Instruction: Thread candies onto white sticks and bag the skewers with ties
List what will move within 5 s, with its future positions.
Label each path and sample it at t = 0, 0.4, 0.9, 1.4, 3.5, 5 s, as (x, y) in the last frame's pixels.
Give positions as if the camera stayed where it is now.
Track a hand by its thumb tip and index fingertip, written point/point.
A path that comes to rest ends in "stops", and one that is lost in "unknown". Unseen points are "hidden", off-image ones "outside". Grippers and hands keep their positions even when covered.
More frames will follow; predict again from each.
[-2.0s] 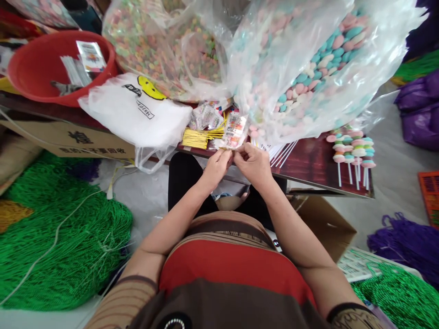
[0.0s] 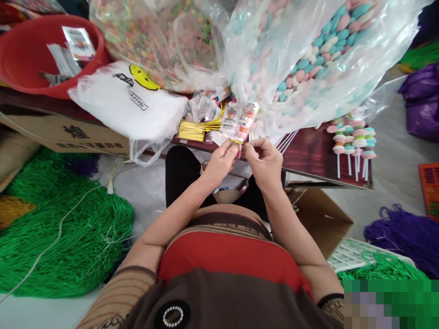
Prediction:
wrapped candy skewer: (246, 122) (251, 123) (269, 147) (272, 138) (232, 176) hidden
gold twist tie: (237, 142) (240, 143) (244, 155) (249, 155) hidden hidden
left hand: (243, 142)/(236, 154) (244, 141)/(236, 155) (255, 156)/(243, 173) (255, 147)/(244, 169) unknown
right hand: (245, 144)/(246, 148) (246, 147)/(246, 152) (247, 162)/(244, 155) (250, 157)/(248, 156) (244, 155)/(243, 160) (325, 154)/(337, 161)

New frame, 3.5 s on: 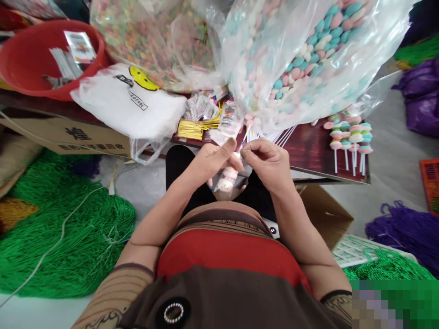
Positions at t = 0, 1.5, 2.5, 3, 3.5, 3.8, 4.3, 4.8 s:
candy skewer with orange and green gummies: (336, 135) (335, 135) (281, 152) (330, 157) (340, 160) (325, 157) (290, 157) (281, 162)
blue candy: hidden hidden (310, 125) (310, 125) (315, 130) (318, 134) (286, 143) (280, 146)
right hand: (242, 151)/(241, 156) (323, 150)/(335, 157) (288, 172)/(285, 175) (324, 173)/(308, 173) (335, 176)/(317, 174) (323, 174)/(307, 173) (296, 176)/(283, 175) (289, 179)/(277, 180)

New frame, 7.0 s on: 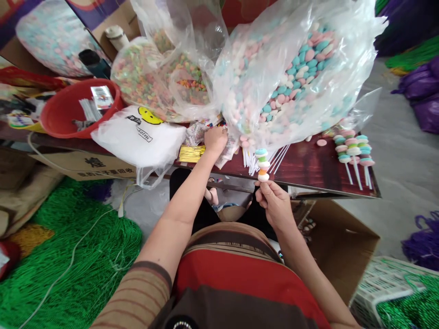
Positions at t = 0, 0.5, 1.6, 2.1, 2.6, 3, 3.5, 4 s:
candy skewer with orange and green gummies: (263, 166) (263, 167) (288, 145) (284, 147) (287, 155) (276, 153) (275, 171) (275, 178)
blue candy: (261, 153) (261, 153) (292, 127) (288, 130) (295, 140) (278, 138) (263, 161) (260, 172)
clear printed candy wrapper: hidden hidden (256, 168) (256, 170) (256, 172) (254, 167) (241, 164) (248, 171)
left hand: (224, 128)/(224, 135) (221, 130)/(223, 130) (252, 165)/(244, 173) (252, 161)/(241, 172) (250, 160)/(240, 173) (238, 158)/(236, 172) (231, 155)/(226, 172) (240, 161)/(233, 172)
right hand: (261, 181)/(254, 184) (261, 182)/(255, 185) (268, 161)/(268, 168) (261, 165)/(263, 171) (264, 164)/(265, 178) (262, 165)/(261, 173) (288, 186)/(284, 193) (296, 189)/(291, 186)

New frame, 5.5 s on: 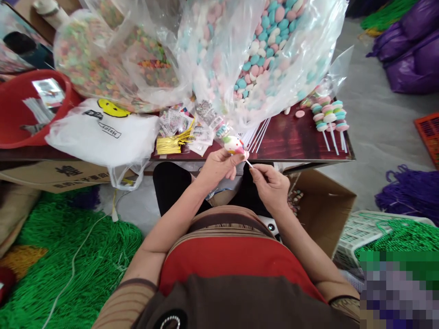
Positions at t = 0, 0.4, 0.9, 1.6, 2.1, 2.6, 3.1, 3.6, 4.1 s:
candy skewer with orange and green gummies: (234, 144) (227, 150) (222, 141) (228, 137) (227, 133) (224, 140) (254, 151) (216, 139) (156, 133)
blue candy: (224, 133) (219, 131) (213, 130) (220, 121) (221, 120) (222, 124) (266, 143) (223, 129) hidden
clear printed candy wrapper: (218, 126) (215, 140) (223, 143) (228, 137) (228, 136) (224, 140) (255, 149) (216, 139) (155, 132)
left hand: (245, 151)/(241, 156) (210, 125)/(222, 135) (233, 142)/(236, 153) (240, 154)/(235, 164) (231, 139)/(239, 142) (241, 160)/(240, 169) (242, 164)/(241, 167) (212, 156)/(209, 161) (160, 130)/(170, 144)
right hand: (253, 169)/(251, 169) (250, 168)/(247, 168) (242, 166)/(237, 175) (241, 169)/(243, 150) (240, 170)/(233, 157) (242, 165)/(239, 170) (241, 149)/(241, 151) (203, 144)/(206, 142) (196, 126)/(193, 129)

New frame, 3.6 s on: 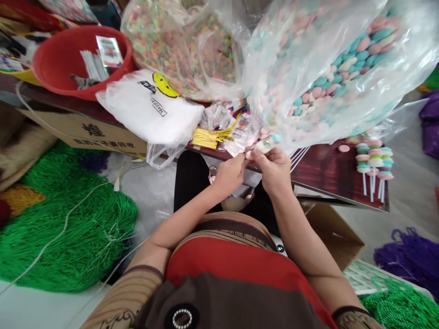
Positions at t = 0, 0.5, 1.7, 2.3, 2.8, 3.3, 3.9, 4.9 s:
candy skewer with orange and green gummies: (263, 145) (200, 120) (207, 121) (231, 119) (248, 123) (253, 129) (280, 150) (266, 147)
blue candy: (276, 138) hidden hidden (234, 104) (254, 109) (259, 115) (294, 139) hidden
clear printed candy wrapper: (263, 145) (200, 118) (206, 119) (231, 118) (248, 122) (253, 128) (283, 149) (266, 147)
gold twist tie: hidden hidden (227, 131) (230, 136) (240, 141) (246, 146) (260, 164) hidden
left hand: (249, 160)/(245, 165) (206, 119)/(209, 135) (214, 124)/(214, 137) (233, 131)/(230, 141) (237, 138)/(238, 150) (246, 140)/(241, 153) (267, 160)/(254, 172) (242, 135)/(257, 162)
right hand: (253, 147)/(251, 145) (234, 125)/(229, 126) (231, 131)/(228, 137) (234, 135)/(234, 141) (243, 144)/(239, 147) (248, 147)/(248, 152) (262, 166)/(254, 153) (267, 144)/(265, 151)

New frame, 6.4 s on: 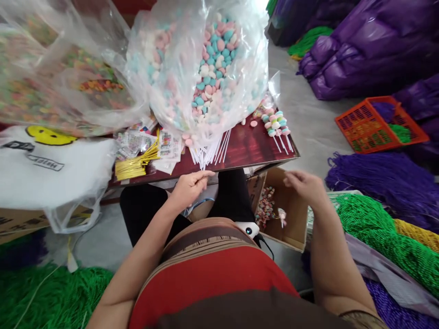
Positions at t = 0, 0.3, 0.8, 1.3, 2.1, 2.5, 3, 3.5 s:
pink and white candy skewer: (268, 125) (268, 126) (257, 133) (198, 171) (203, 158) (212, 146) (200, 139) (207, 145)
clear printed candy wrapper: hidden hidden hidden (165, 147) (173, 145) (164, 145) (193, 170) (198, 170)
left hand: (207, 178)/(215, 176) (203, 182)/(211, 178) (205, 173)/(208, 162) (191, 156)/(195, 152) (167, 141)/(171, 145) (161, 142)/(166, 144) (192, 181)/(195, 178) (191, 172)/(191, 179)
right hand: (283, 174)/(281, 175) (277, 136)/(277, 140) (264, 154)/(263, 156) (206, 186)/(205, 188) (208, 175)/(210, 178) (203, 165)/(205, 165) (193, 161)/(207, 166) (203, 166)/(208, 167)

